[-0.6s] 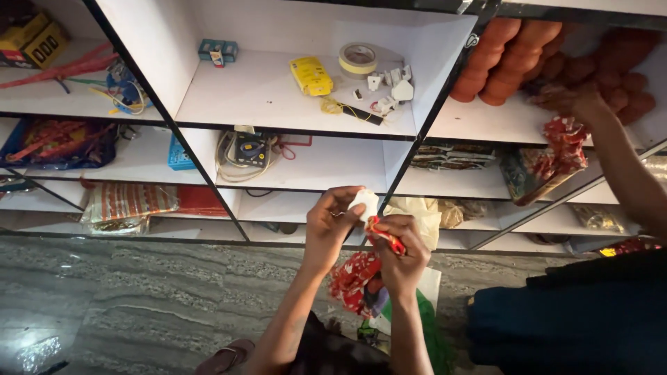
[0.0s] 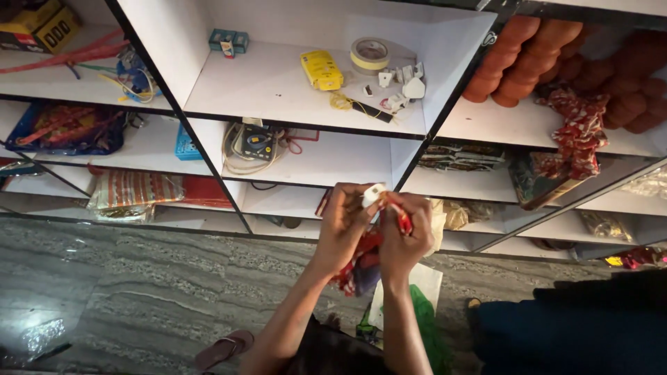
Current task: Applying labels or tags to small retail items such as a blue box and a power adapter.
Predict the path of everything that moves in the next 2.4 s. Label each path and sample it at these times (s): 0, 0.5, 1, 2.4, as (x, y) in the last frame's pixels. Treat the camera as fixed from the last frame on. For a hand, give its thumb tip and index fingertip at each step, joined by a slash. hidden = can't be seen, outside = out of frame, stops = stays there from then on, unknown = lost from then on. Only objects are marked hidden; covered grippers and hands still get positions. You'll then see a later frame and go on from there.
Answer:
white power adapter: (373, 196) (376, 197) (370, 196) (385, 208)
left hand: (372, 208)/(370, 190) (372, 208)/(368, 188) (369, 209)/(372, 181) (384, 219)/(386, 190)
right hand: (394, 207)/(392, 198) (386, 208)/(396, 198) (371, 217)/(380, 209) (392, 220)/(402, 212)

